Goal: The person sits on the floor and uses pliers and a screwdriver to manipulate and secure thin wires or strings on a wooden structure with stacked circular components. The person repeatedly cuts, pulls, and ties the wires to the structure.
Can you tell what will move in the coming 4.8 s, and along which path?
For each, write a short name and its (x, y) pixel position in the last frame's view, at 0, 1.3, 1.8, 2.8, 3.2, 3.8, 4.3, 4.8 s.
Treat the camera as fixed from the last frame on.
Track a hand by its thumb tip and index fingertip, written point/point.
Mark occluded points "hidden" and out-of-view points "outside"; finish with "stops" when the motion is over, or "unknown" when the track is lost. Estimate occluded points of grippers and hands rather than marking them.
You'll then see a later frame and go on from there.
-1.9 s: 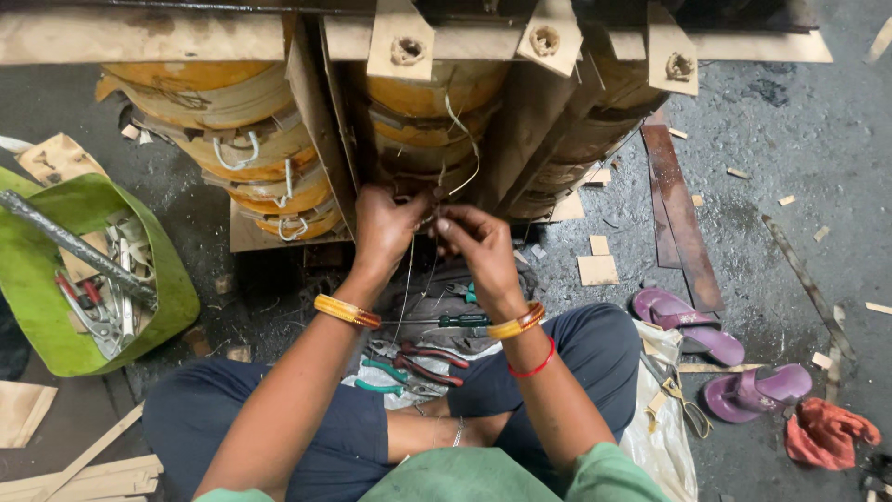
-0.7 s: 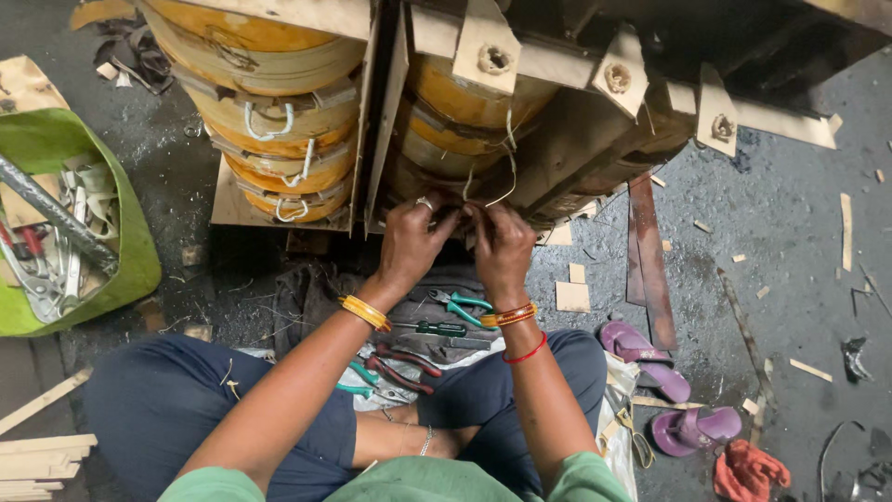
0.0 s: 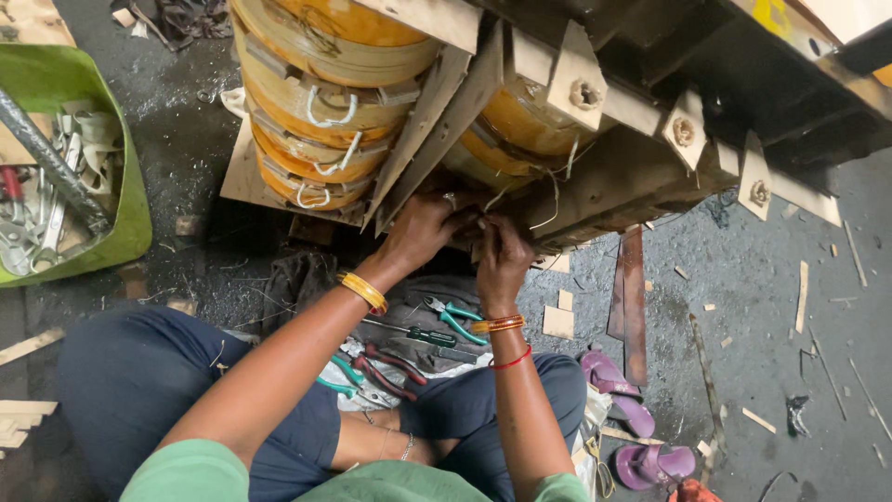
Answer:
teal-handled cutting pliers: (453, 317) (448, 312) (401, 349) (401, 382) (413, 373) (407, 373) (398, 391) (381, 421)
long white insulating sleeve: hidden outside outside (275, 411) (347, 391) (344, 421) (337, 403) (340, 400)
left hand: (471, 219)/(478, 200) (366, 343)/(369, 340) (374, 345)/(374, 345) (298, 390)/(293, 370) (364, 357)/(376, 324) (376, 372)/(394, 352) (362, 356)/(375, 327) (359, 351)/(373, 323)
right hand: (486, 226)/(486, 220) (452, 326)/(464, 306) (396, 368)/(398, 349) (393, 410)/(395, 394) (406, 390)/(406, 365) (402, 388)/(401, 360) (401, 402)/(394, 381) (374, 440)/(372, 412)

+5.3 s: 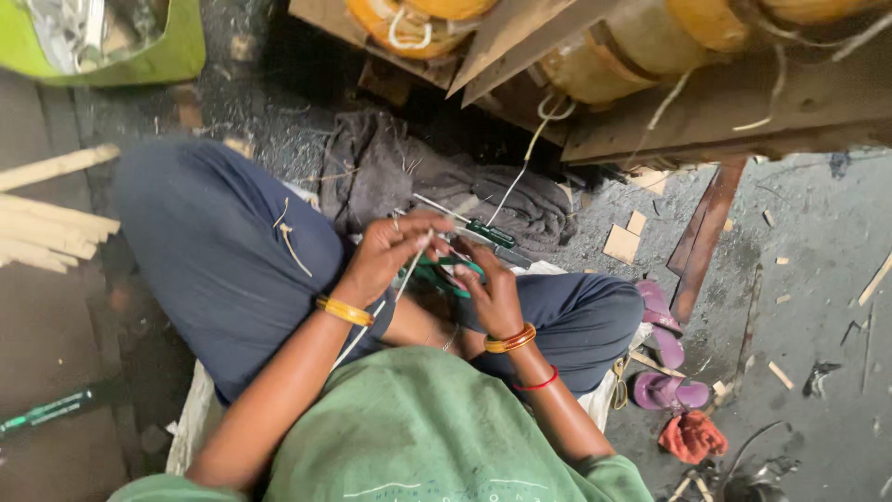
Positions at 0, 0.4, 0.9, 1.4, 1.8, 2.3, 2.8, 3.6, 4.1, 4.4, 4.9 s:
teal-handled cutting pliers: (450, 272) (453, 248) (453, 248) (453, 248) (452, 243) (453, 249) (516, 253) (478, 256) (464, 257) stops
long white insulating sleeve: (396, 293) (338, 322) stops
short white sleeve piece: hidden (563, 263) (564, 233) (545, 232) (530, 232) (512, 232) (512, 232) hidden hidden (516, 247) (527, 241)
short white sleeve piece: hidden hidden (535, 185) (535, 193) (526, 199) (519, 198) (509, 205) stops
thin gray wire: (643, 142) (643, 142) (643, 178) (617, 163) (621, 185) (617, 178) (603, 184) (599, 182) (617, 176) (608, 179) (615, 181)
left hand: (426, 240)/(443, 229) (424, 151)/(435, 164) (642, 117)/(637, 117) (621, 132)/(616, 138) (611, 129)/(606, 143) (607, 134)/(603, 146) (606, 137)/(605, 152) stops
right hand: (455, 272)/(457, 243) (552, 259)/(551, 248) (553, 232)/(542, 236) (530, 242)/(524, 228) (472, 259)/(472, 231) (457, 267)/(447, 258) (510, 265)/(498, 249) (483, 269)/(494, 253) (515, 258)/(506, 220) (522, 239)/(530, 213) (536, 235)/(551, 205)

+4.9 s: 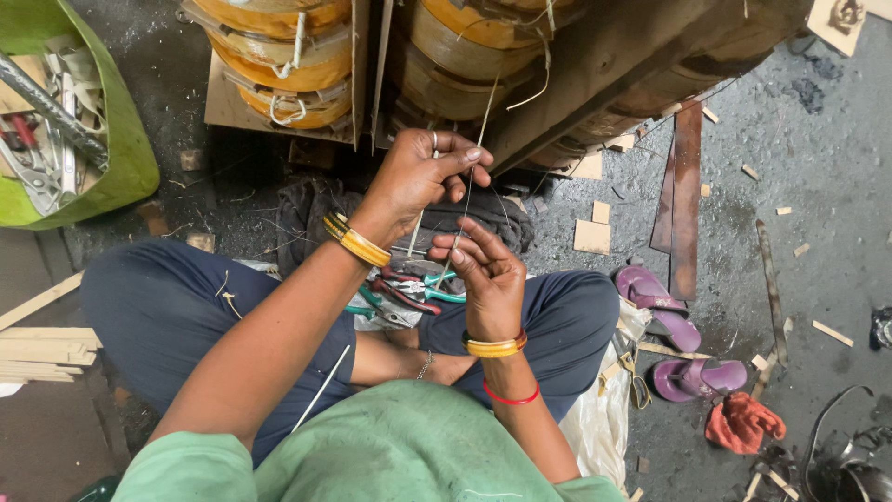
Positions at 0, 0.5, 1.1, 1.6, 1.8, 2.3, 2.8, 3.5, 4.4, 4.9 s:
short white sleeve piece: (449, 261) (456, 243) (468, 206) (464, 198) (470, 199) (470, 191) (469, 190) (467, 187) (483, 166) (481, 160)
short white sleeve piece: (415, 233) (407, 236) (394, 241) (404, 240) (408, 232) (412, 238) (412, 236) (406, 232) (417, 235) (419, 224)
thin gray wire: (470, 185) (470, 182) (480, 148) (481, 139) (482, 136) (481, 134) (482, 134) (477, 138) (476, 198) (475, 198)
left hand: (475, 152)/(484, 162) (478, 154)/(482, 162) (476, 158)/(482, 162) (481, 156)/(471, 160) (482, 159)/(477, 162) (488, 154)/(477, 162) (491, 151)/(479, 155) (486, 156)/(484, 152) (503, 161)/(493, 154) (494, 148)/(487, 151)
right hand: (452, 253)/(460, 222) (466, 222)/(482, 203) (481, 179)/(495, 173) (468, 182)/(470, 179) (474, 179)/(470, 175) (471, 180)/(466, 175) (470, 184)/(465, 178) (464, 209)/(455, 205) (471, 215)/(472, 223) (469, 214)/(470, 223)

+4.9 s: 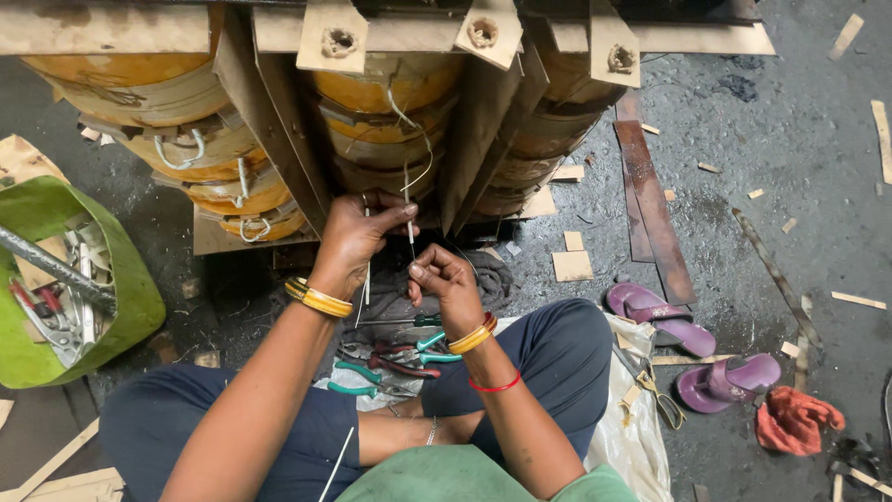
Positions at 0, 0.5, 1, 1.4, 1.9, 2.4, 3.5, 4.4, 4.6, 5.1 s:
short white sleeve piece: (408, 219) (406, 215) (403, 217) (406, 216) (407, 207) (403, 190) (402, 210) (404, 225) (403, 222) (400, 211)
short white sleeve piece: (368, 286) (365, 285) (358, 283) (362, 262) (372, 259) (362, 254) (371, 255) (374, 265) (369, 268) (362, 276)
thin gray wire: (413, 251) (409, 251) (408, 252) (406, 251) (406, 221) (403, 204) (403, 235) (406, 252) stops
left hand: (413, 207)/(412, 211) (419, 209)/(413, 211) (404, 198)/(409, 211) (396, 179)/(401, 172) (400, 179)/(399, 162) (396, 179)/(399, 178) (392, 172)/(387, 151) (408, 192)/(404, 179) (414, 192)/(406, 181) (400, 201)/(406, 196)
right hand: (412, 267)/(416, 273) (409, 268)/(415, 276) (409, 267)/(415, 275) (409, 267)/(414, 274) (409, 222)/(419, 213) (411, 204)/(398, 209) (403, 242)/(395, 246) (409, 261)/(408, 272) stops

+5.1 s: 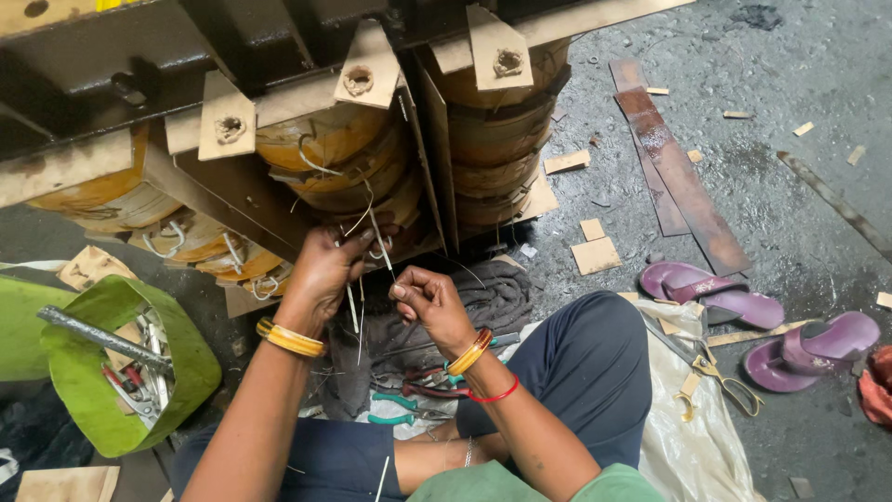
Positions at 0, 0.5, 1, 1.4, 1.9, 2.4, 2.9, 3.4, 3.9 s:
short white sleeve piece: (381, 240) (382, 239) (382, 232) (382, 230) (374, 222) stops
short white sleeve piece: (353, 308) (371, 298) (360, 297) (365, 299) (385, 340) (402, 375) (408, 375) (408, 386) (405, 387)
thin wire with yellowish base: hidden hidden hidden hidden (321, 280) (369, 292) (379, 302) (383, 285) (380, 286)
left hand: (375, 231)/(383, 225) (384, 212)/(385, 209) (384, 220)/(379, 213) (370, 210)/(383, 216) (342, 339)/(338, 295) (356, 286)/(368, 285) (371, 293)/(381, 292) (386, 292)/(394, 297) (383, 293)/(391, 299)
right hand: (392, 287)/(397, 300) (390, 288)/(396, 300) (392, 287)/(397, 298) (391, 287)/(390, 299) (362, 358)/(365, 359) (403, 353)/(404, 345) (404, 356)/(403, 339) (404, 367)/(400, 350) (399, 369)/(395, 353)

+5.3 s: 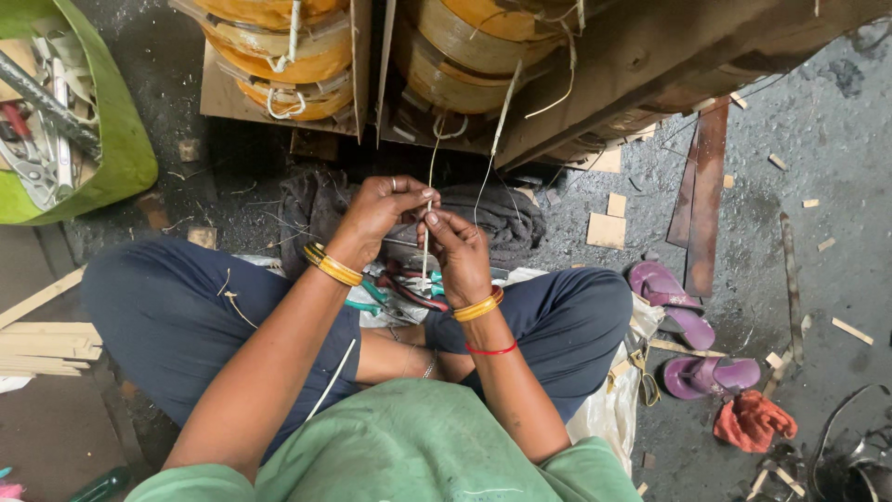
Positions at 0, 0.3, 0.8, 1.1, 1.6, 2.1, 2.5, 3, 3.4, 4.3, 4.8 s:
short white sleeve piece: (506, 109) (506, 109) (506, 109) (506, 109) (506, 109) (506, 109) (506, 109) (506, 109) (506, 109) (503, 92) (514, 90)
short white sleeve piece: (425, 252) (428, 248) (428, 241) (431, 228) (441, 216) (443, 176) (440, 178) (455, 171) (465, 173) hidden hidden
thin wire with yellowish base: (431, 174) (430, 170) (432, 167) (435, 163) (447, 162) (444, 159) (439, 156) (450, 159) (465, 165) (451, 210) hidden
thin gray wire: (482, 187) (482, 187) (482, 187) (482, 187) (482, 187) (482, 187) (482, 187) (482, 187) (495, 182) (486, 159) (493, 152)
left hand: (425, 194)/(431, 197) (429, 193)/(434, 203) (435, 188)/(436, 184) (437, 184)/(440, 176) (444, 174)/(452, 180) (442, 148)/(441, 143) (445, 144)/(439, 135) (462, 163)/(459, 172) (456, 141)/(443, 137) (501, 122)/(472, 121) (496, 119)/(493, 105)
right hand: (430, 218)/(422, 216) (431, 214)/(419, 215) (430, 211)/(421, 209) (437, 205)/(425, 206) (447, 196)/(432, 200) (442, 196)/(431, 197) (437, 215)/(432, 219) (448, 212)/(449, 222) (484, 199)/(475, 194) (490, 168)/(483, 168) (491, 171)/(489, 164)

